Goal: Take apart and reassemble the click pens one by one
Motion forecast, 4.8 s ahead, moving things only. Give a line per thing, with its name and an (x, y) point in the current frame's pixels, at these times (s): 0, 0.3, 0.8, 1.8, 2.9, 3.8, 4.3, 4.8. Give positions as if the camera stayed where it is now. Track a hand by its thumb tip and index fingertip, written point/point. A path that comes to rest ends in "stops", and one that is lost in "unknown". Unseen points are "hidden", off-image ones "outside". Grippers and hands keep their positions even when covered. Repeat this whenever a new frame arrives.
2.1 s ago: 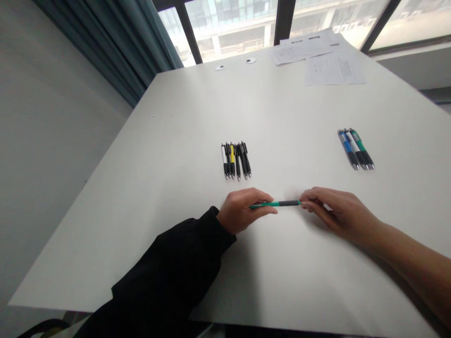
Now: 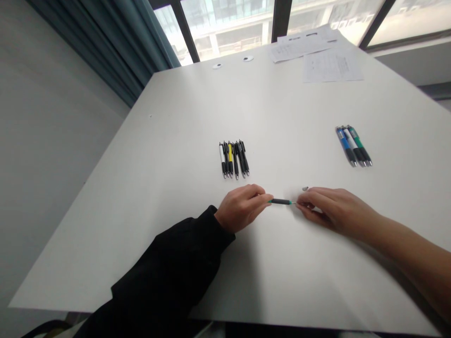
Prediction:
silver pen tip cone: (305, 189) (305, 189) (305, 189) (305, 189) (296, 191) (291, 192) (293, 195) (296, 200)
right hand: (301, 207)/(300, 208) (301, 210)/(295, 209) (297, 214)/(290, 209) (298, 207)/(295, 208) (297, 197)/(296, 192) (291, 193)/(291, 195) (293, 197)/(293, 197) (294, 205)/(291, 197)

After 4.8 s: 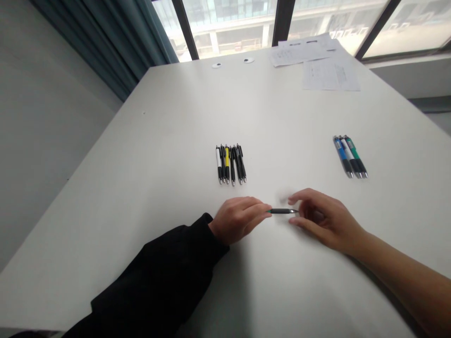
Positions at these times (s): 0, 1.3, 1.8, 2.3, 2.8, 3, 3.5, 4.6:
green click pen with black grip: (271, 211) (278, 205) (280, 204) (278, 219) (279, 218) (279, 221) (272, 206) (271, 201)
silver pen tip cone: (294, 211) (303, 206) (306, 209) (289, 257) (287, 255) (288, 258) hidden hidden
left hand: (270, 216)/(271, 211) (268, 210)/(268, 205) (264, 210)/(256, 201) (278, 210)/(272, 178) (280, 215)/(277, 179) (281, 215)/(277, 181) (274, 204)/(262, 172) (275, 201)/(255, 170)
right hand: (292, 216)/(289, 207) (302, 196)/(317, 225) (302, 196)/(321, 227) (286, 237)/(283, 243) (285, 233)/(286, 241) (285, 234)/(288, 241) (279, 232)/(292, 245) (281, 230)/(289, 239)

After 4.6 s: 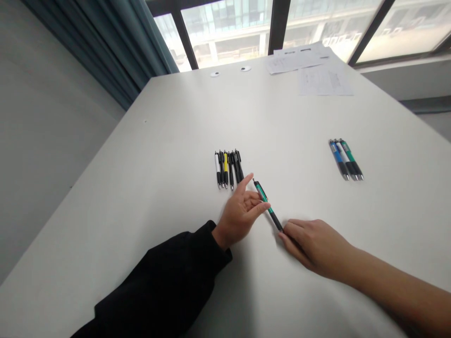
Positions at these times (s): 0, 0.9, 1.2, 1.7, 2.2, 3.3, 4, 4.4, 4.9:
green click pen with black grip: (268, 207) (333, 158) (333, 159) stops
black click pen barrel: (240, 166) (240, 166) (240, 166) (240, 166) (243, 170) (276, 198) (279, 194) stops
silver pen tip cone: (244, 186) (244, 186) (244, 186) (244, 186) hidden (249, 195) (250, 193) (252, 196) (252, 196)
left hand: (273, 207)/(254, 176) (262, 205)/(260, 197) (246, 192)/(239, 179) (248, 190)/(238, 182) (241, 185)/(239, 187) (250, 196)/(249, 195) (247, 194)/(249, 191) (251, 196)/(251, 196) (250, 195)/(250, 198)
right hand: (280, 236)/(289, 245) (334, 178)/(340, 190) (332, 179)/(342, 192) (307, 189)/(326, 203) (302, 195)/(323, 208) (307, 204)/(303, 201) (312, 198)/(309, 194) stops

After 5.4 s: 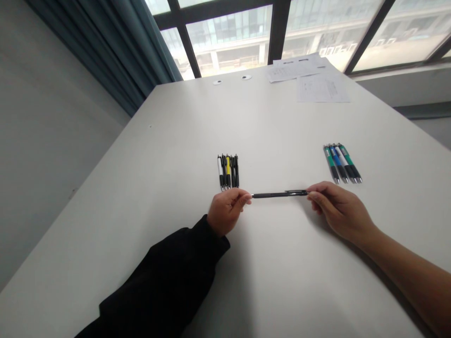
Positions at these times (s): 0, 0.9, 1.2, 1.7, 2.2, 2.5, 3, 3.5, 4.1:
black click pen barrel: (280, 194) (280, 199) (281, 200) (281, 202) (281, 198) (281, 196) (276, 195) (273, 217) (269, 215)
silver pen tip cone: (252, 196) (252, 201) (252, 202) (252, 205) (254, 199) (253, 197) (250, 192) (297, 213) (291, 215)
left hand: (250, 194)/(250, 202) (251, 195)/(247, 213) (251, 196)/(246, 215) (252, 197)/(243, 221) (252, 196)/(249, 209) (253, 196)/(249, 205) (252, 194)/(251, 191) (283, 223)/(278, 218) (276, 218)/(267, 219)
right hand: (310, 192)/(308, 196) (309, 193)/(312, 207) (310, 194)/(317, 213) (311, 193)/(322, 217) (311, 194)/(313, 208) (309, 194)/(311, 204) (304, 201)/(306, 202) (290, 227)/(297, 233) (287, 220)/(283, 213)

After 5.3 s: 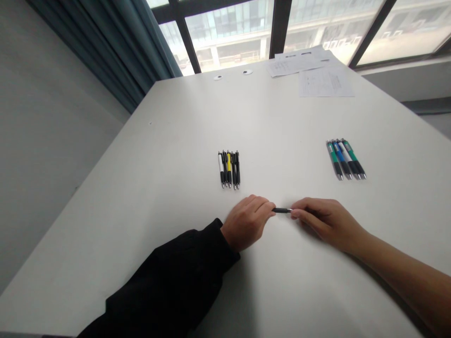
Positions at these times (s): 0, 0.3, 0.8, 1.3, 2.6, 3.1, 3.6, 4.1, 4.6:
black click pen barrel: (271, 209) (270, 213) (271, 216) (266, 218) (248, 212) (237, 209) stops
silver pen tip cone: (290, 210) (289, 216) (287, 220) (287, 218) (304, 195) stops
thin ink refill: hidden hidden hidden hidden (284, 213) (288, 205) (275, 203) (272, 201) (272, 200)
left hand: (275, 213)/(275, 210) (283, 223)/(273, 215) (281, 221)/(271, 219) (285, 226)/(264, 222) (275, 217)/(267, 216) (256, 207)/(252, 209) (258, 204)/(257, 205) (257, 203)/(256, 202) (257, 203)/(257, 201)
right hand: (292, 213)/(290, 215) (293, 219)/(290, 220) (293, 222)/(288, 228) (295, 221)/(293, 227) (299, 216)/(300, 220) (308, 209)/(308, 212) (309, 207)/(308, 208) (309, 204)/(309, 206) (309, 204)/(307, 204)

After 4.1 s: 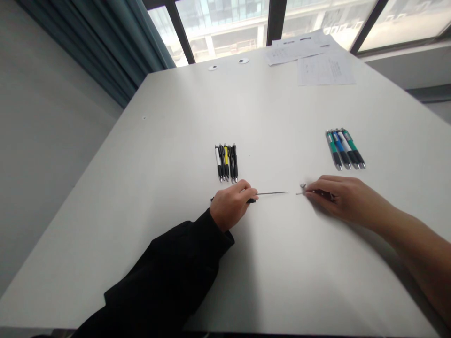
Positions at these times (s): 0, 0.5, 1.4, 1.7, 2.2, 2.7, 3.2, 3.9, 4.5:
black click pen barrel: (235, 200) (235, 199) (268, 214) (273, 215) (269, 213) (268, 221) (268, 221) (268, 222) (269, 213)
left hand: (255, 195)/(255, 195) (255, 195)/(256, 193) (276, 214)/(279, 218) (286, 216)/(286, 213) (283, 220)/(276, 207) (234, 193)/(235, 197) (267, 230)/(257, 212) (256, 228)/(248, 220) (261, 224)/(250, 204)
right hand: (308, 195)/(308, 196) (308, 194)/(306, 195) (308, 193)/(312, 195) (307, 193)/(312, 196) (307, 196)/(308, 196) (300, 194)/(291, 189) (295, 195)/(289, 194) (307, 184)/(305, 185) (299, 191)/(294, 190)

